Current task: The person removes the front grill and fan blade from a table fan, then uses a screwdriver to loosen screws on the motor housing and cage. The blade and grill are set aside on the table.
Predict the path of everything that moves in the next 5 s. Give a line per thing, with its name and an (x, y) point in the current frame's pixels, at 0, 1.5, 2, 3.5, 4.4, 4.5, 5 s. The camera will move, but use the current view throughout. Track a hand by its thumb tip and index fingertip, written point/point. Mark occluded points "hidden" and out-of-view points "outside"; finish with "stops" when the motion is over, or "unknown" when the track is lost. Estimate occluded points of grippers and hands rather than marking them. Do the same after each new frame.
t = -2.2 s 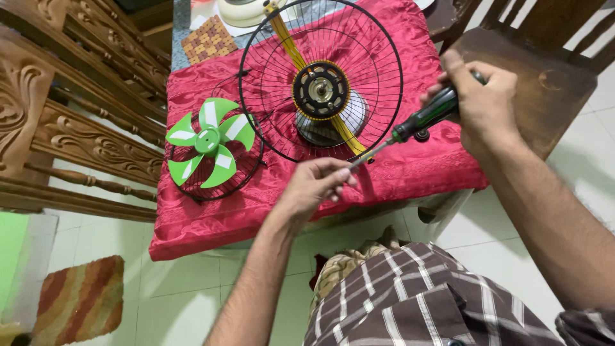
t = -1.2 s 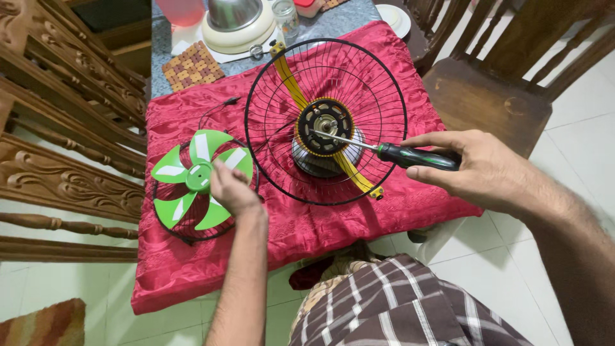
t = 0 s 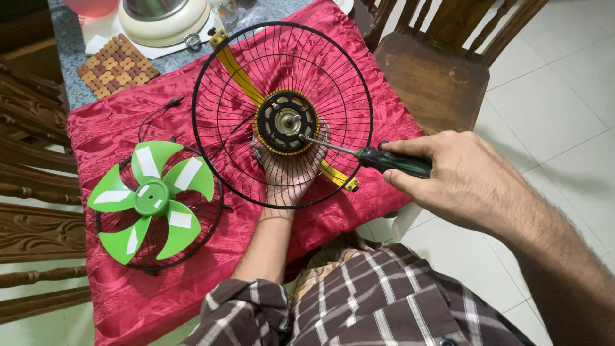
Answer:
green and black screwdriver: (375, 158) (377, 156) (377, 156) (367, 138) (354, 144) (353, 144) (369, 137)
small metal screw: (302, 136) (304, 136) (304, 137) (308, 138) (314, 142) (313, 142) (305, 143)
right hand: (393, 178)/(394, 150) (400, 175)/(399, 154) (397, 173)/(397, 152) (390, 135)/(415, 125) (384, 147)/(378, 139) (379, 138)/(365, 132) (385, 126)/(419, 125)

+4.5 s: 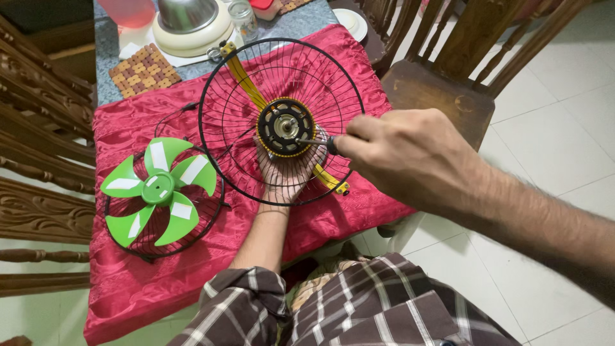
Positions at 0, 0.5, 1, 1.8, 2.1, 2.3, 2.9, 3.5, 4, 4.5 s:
green and black screwdriver: (333, 145) (352, 143) (342, 140) (357, 166) (349, 152) (333, 140) (356, 139) (339, 142) (331, 131) (339, 113)
small metal screw: (298, 140) (294, 144) (291, 137) (294, 138) (290, 137) (287, 138) (289, 141) (294, 136) (283, 132) (285, 131)
right hand: (356, 142)/(345, 136) (365, 134)/(398, 137) (364, 158)/(374, 130) (371, 169)/(396, 186) (360, 173)/(363, 143) (364, 163)/(353, 143) (380, 135)/(409, 143) (370, 141)/(350, 131) (337, 137)/(353, 120) (348, 125)/(335, 103)

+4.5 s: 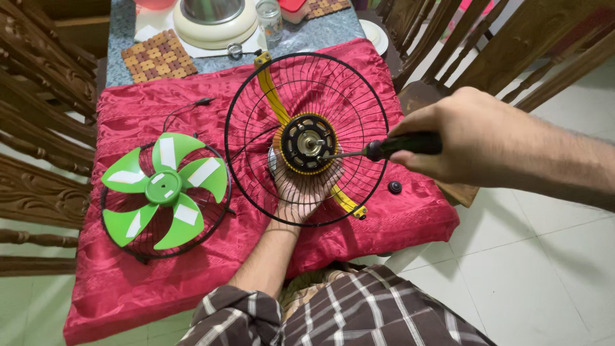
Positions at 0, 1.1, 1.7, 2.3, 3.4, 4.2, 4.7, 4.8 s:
green and black screwdriver: (380, 149) (369, 169) (389, 151) (379, 169) (387, 147) (390, 147) (393, 162) (397, 153)
small metal screw: (320, 159) (330, 168) (336, 172) (328, 166) (343, 176) (347, 178) (343, 173) (352, 179)
right hand: (389, 163)/(376, 136) (407, 186)/(410, 167) (396, 152)/(404, 104) (424, 178)/(392, 170) (404, 146)/(398, 98) (413, 136)/(400, 122) (412, 148)/(439, 119) (398, 166)/(423, 120)

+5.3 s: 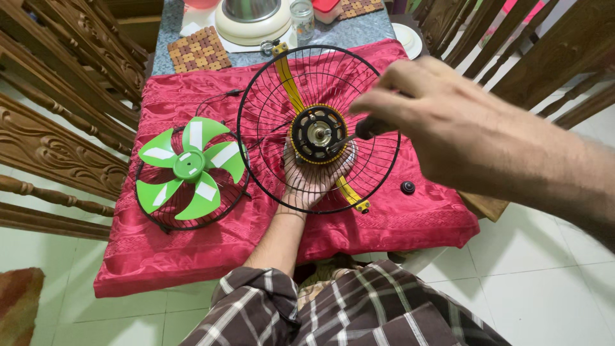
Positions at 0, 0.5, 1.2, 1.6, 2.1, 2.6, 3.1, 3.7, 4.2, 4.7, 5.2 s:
green and black screwdriver: (369, 128) (374, 145) (373, 122) (378, 119) (380, 134) (373, 139) (399, 148) (440, 186) (475, 200) (508, 228) (535, 241)
small metal screw: (330, 150) (325, 149) (330, 149) (329, 147) (331, 148) (330, 152) (327, 164) (324, 182) (372, 173) (425, 183) hidden
left hand: (286, 135)/(331, 125) (283, 136)/(329, 126) (286, 134)/(330, 124) (286, 135)/(330, 124) (286, 135)/(330, 125) (286, 137)/(330, 127) (248, 180)/(268, 187) (257, 191)/(264, 205) (379, 183)/(374, 163) (415, 181)/(418, 169) (428, 216)/(424, 212)
right hand: (414, 124)/(354, 104) (389, 137)/(423, 122) (364, 135)/(373, 59) (390, 123)/(362, 68) (388, 151)/(409, 115) (393, 151)/(389, 133) (423, 158)/(424, 132) (489, 182)/(493, 177) (535, 206)/(535, 206) (572, 243)/(570, 245) (591, 266)/(593, 265)

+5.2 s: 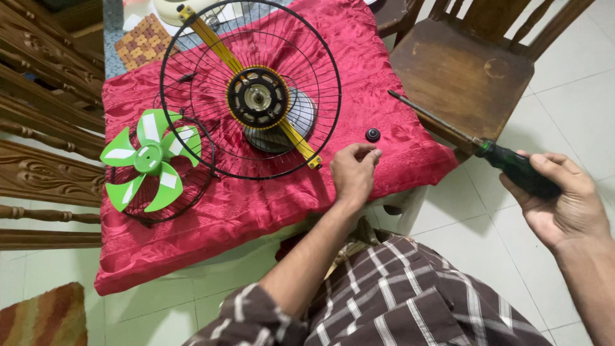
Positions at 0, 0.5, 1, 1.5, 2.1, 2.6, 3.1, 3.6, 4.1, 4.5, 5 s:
green and black screwdriver: (485, 149) (479, 163) (474, 166) (467, 163) (450, 146) (397, 123) (316, 111) (269, 66) (253, 65) (249, 64) (248, 66)
small metal screw: hidden hidden hidden hidden hidden (277, 95) (195, 114) (174, 78) (174, 75) (179, 73) (180, 74)
left hand: (378, 152)/(375, 148) (366, 144)/(361, 142) (365, 144)/(358, 142) (363, 150)/(352, 143) (384, 141)/(381, 140) (285, 100)/(296, 95) (183, 105)/(189, 103) (205, 131)/(243, 134) (201, 102)/(257, 99) (205, 93)/(256, 87) (211, 94)/(256, 89)
right hand: (542, 159)/(544, 158) (532, 172)/(534, 172) (524, 175)/(528, 176) (517, 170)/(521, 169) (501, 151)/(503, 152) (450, 117)/(450, 117) (358, 110)/(362, 90) (290, 61)/(314, 34) (268, 62)/(284, 36) (264, 62)/(280, 40) (265, 63)/(281, 44)

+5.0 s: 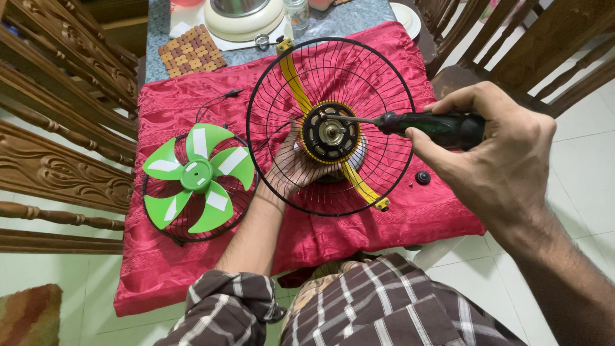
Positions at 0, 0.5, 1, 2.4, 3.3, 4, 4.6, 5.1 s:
green and black screwdriver: (399, 123) (405, 123) (415, 126) (409, 133) (403, 126) (388, 122) (394, 105) (351, 124)
green fan blade: (197, 175) (197, 175) (197, 175) (197, 175) (197, 175) (170, 180) (172, 186) (172, 186)
small metal screw: (323, 116) (322, 115) (322, 116) (335, 119) (330, 116) (325, 115) (329, 125) hidden
left hand: (290, 120)/(331, 121) (289, 121)/(330, 124) (291, 125)/(328, 128) (331, 118)/(336, 124) (327, 115)/(335, 128) (276, 98)/(275, 87) (268, 128)/(278, 88) (265, 131)/(278, 83)
right hand: (422, 125)/(445, 113) (432, 124)/(455, 111) (445, 127)/(468, 115) (431, 134)/(459, 123) (420, 124)/(447, 113) (411, 143)/(412, 117) (412, 105)/(422, 82) (387, 136)/(383, 126)

